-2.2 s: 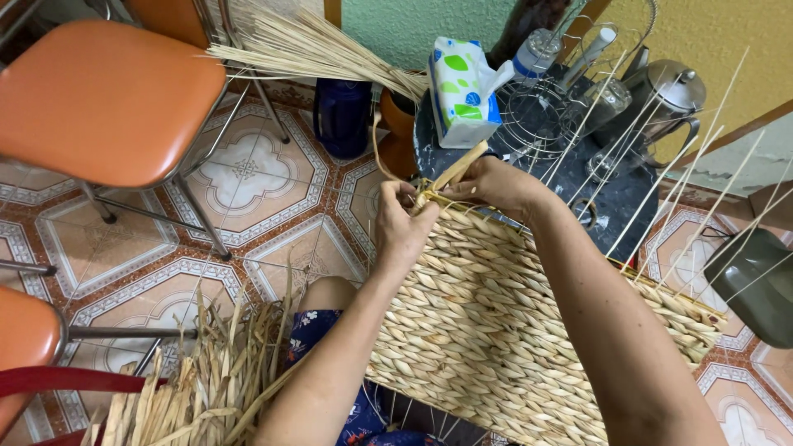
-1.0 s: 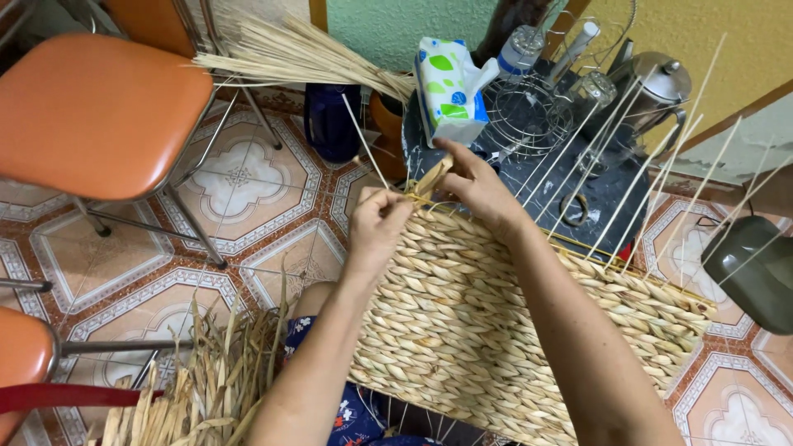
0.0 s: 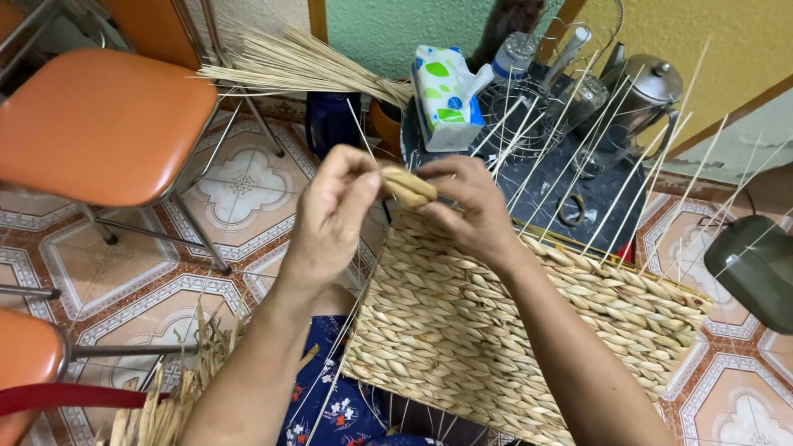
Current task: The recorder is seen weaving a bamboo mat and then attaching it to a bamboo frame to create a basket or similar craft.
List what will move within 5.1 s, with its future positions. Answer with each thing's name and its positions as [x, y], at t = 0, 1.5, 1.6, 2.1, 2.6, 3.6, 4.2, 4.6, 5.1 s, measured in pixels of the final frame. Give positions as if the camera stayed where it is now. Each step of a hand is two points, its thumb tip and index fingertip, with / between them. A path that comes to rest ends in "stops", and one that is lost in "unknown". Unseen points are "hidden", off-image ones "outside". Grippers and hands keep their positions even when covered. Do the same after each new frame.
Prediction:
dried water hyacinth strand: [406, 187] [469, 270] [464, 268] [424, 314] [492, 316] [431, 194] [422, 219] [455, 245] [441, 245]
thin bamboo stick: hidden hidden hidden hidden hidden hidden hidden [521, 141] [418, 159]
left hand: [379, 181]/[388, 184] [451, 202]/[460, 181] [441, 194]/[442, 175] [437, 200]/[431, 199] [437, 229]/[436, 210] [428, 216]/[430, 211] [431, 217]/[435, 210] [436, 215]/[431, 202] [437, 215]/[432, 194]
right hand: [424, 209]/[420, 186] [510, 312]/[499, 307] [502, 316]/[488, 312] [435, 402]/[421, 406] [515, 396]/[509, 352] [445, 220]/[455, 212] [446, 245]/[444, 221] [497, 198]/[487, 193] [448, 211]/[439, 207]

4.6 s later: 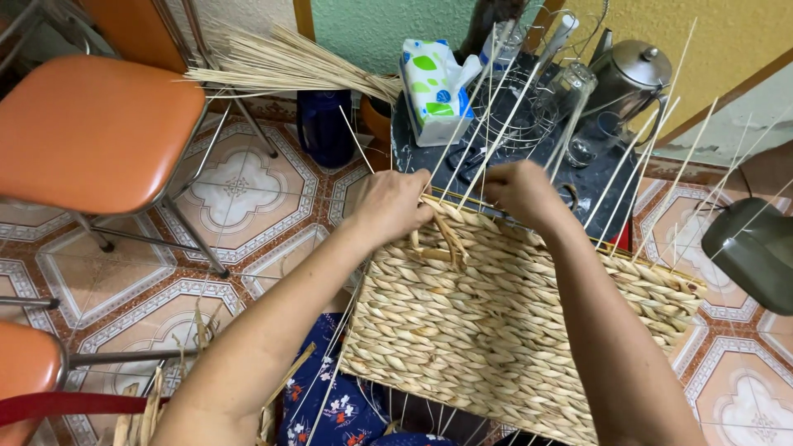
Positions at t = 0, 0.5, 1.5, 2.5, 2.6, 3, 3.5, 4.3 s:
woven basket panel on yellow frame: [508, 316] [511, 317] [514, 320] [509, 324] [509, 324] [502, 327] [490, 304] [513, 313]
dried water hyacinth strand: [444, 238] [429, 239] [433, 172] hidden hidden hidden hidden hidden
thin bamboo stick: [506, 130] [403, 152] hidden hidden hidden hidden hidden hidden
left hand: [423, 209]/[418, 196] [424, 208]/[418, 187] [427, 191]/[430, 201] [377, 201]/[377, 190] [358, 232]/[353, 215] [346, 307]/[345, 290] [347, 299]/[346, 296] [369, 326]/[353, 303]
right hand: [483, 189]/[474, 184] [435, 204]/[427, 200] [473, 178]/[473, 173] [479, 206]/[470, 185] [502, 208]/[499, 183] [645, 417]/[659, 402] [610, 422]/[639, 407] outside

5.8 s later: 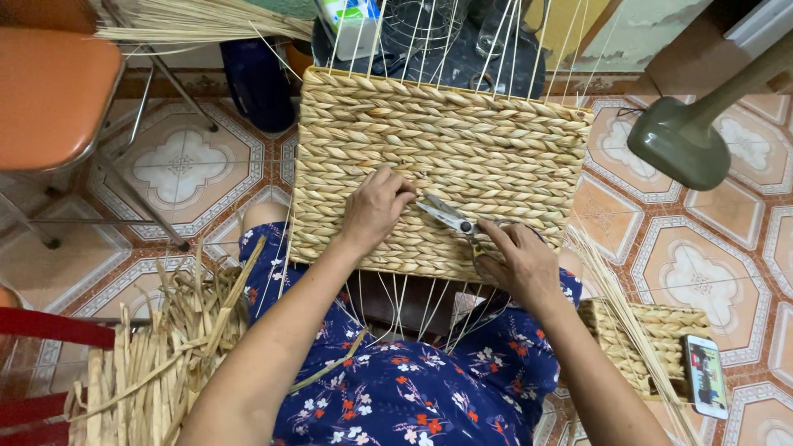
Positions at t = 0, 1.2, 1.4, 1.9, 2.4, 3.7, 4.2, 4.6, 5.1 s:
steel scissors: [466, 227] [435, 179] [420, 167] [421, 141] [407, 104] [418, 135] [489, 156] [497, 166] [559, 194]
left hand: [415, 196]/[405, 194] [381, 147]/[374, 149] [378, 145]/[372, 148] [341, 111]/[337, 107] [361, 95]/[355, 98] [370, 133]/[365, 135] [503, 196]/[514, 152] unknown
right hand: [482, 259]/[483, 219] [449, 218]/[450, 177] [436, 209]/[435, 166] [438, 193]/[436, 148] [428, 161]/[425, 116] [434, 192]/[429, 146] [480, 214]/[497, 171] [486, 221]/[506, 183] [535, 241]/[567, 209]

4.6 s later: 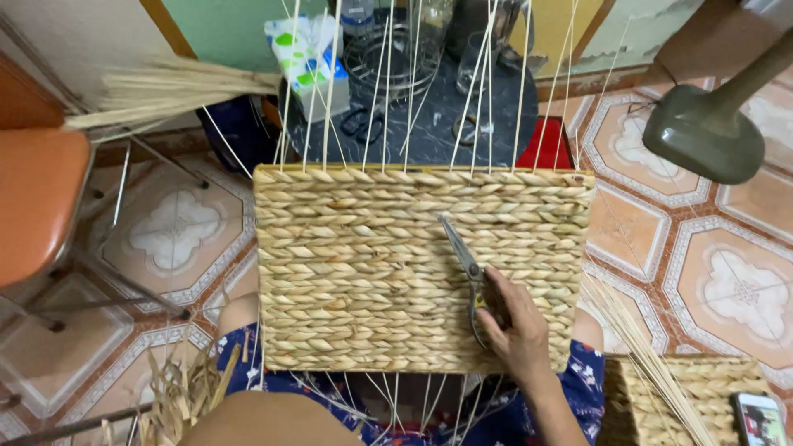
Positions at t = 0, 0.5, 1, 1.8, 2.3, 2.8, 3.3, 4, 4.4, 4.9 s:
steel scissors: [475, 271] [550, 287] [577, 265] [589, 276] [569, 323] [524, 337] [520, 340] [468, 332] [527, 330] [549, 308]
right hand: [478, 312]/[492, 271] [538, 323]/[569, 288] [566, 302]/[601, 266] [578, 310]/[603, 278] [554, 350]/[579, 322] [520, 371]/[537, 335] [519, 373]/[537, 339] [484, 369]/[482, 327] [527, 368]/[543, 329] [552, 347]/[568, 307]

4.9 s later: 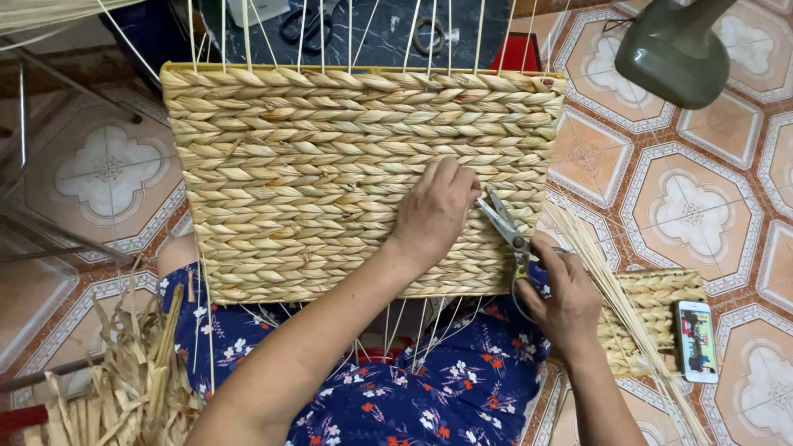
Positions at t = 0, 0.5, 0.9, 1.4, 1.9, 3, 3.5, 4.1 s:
woven basket panel on yellow frame: [362, 186] [362, 186] [362, 186] [367, 188] [376, 185] [376, 185] [376, 185] [378, 178]
steel scissors: [519, 243] [533, 253] [614, 313] [610, 320] [614, 322] [354, 281] [412, 281] [628, 324]
left hand: [479, 194]/[467, 189] [479, 210]/[471, 209] [268, 247]/[265, 244] [200, 249]/[190, 233] [297, 266]/[284, 253] [299, 259]/[289, 258] [211, 222]/[200, 213] [203, 196]/[217, 187]
right hand: [519, 281]/[538, 240] [532, 292]/[552, 254] [601, 344]/[628, 320] [598, 352]/[619, 335] [595, 347]/[621, 336] [388, 310]/[369, 268] [434, 316]/[432, 275] [604, 352]/[638, 344]

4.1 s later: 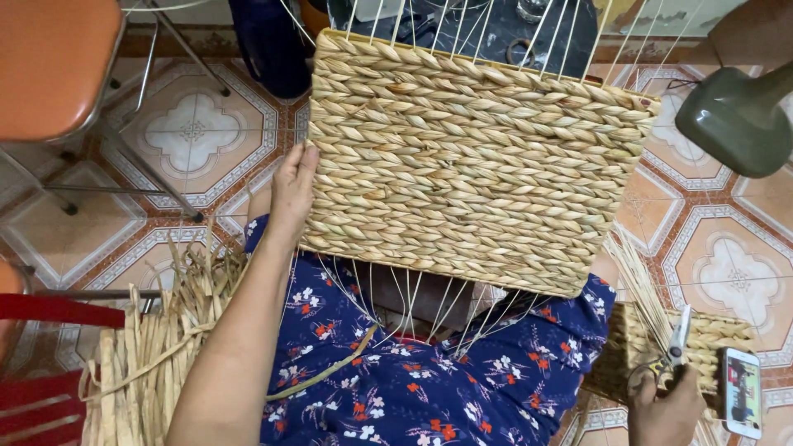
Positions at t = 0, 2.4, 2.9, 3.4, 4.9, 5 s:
woven basket panel on yellow frame: [468, 164] hidden hidden [352, 158] [499, 252] [501, 252]
steel scissors: [674, 353] [707, 384] stops
dark brown wooden stool: [415, 297] [438, 292] [438, 281] [437, 286] [469, 324] [477, 349]
right hand: [645, 376]/[684, 373] [465, 251]/[461, 244] [443, 246]/[459, 226] [425, 293]/[427, 254] [469, 354]/[461, 320] [515, 390]/[494, 346]

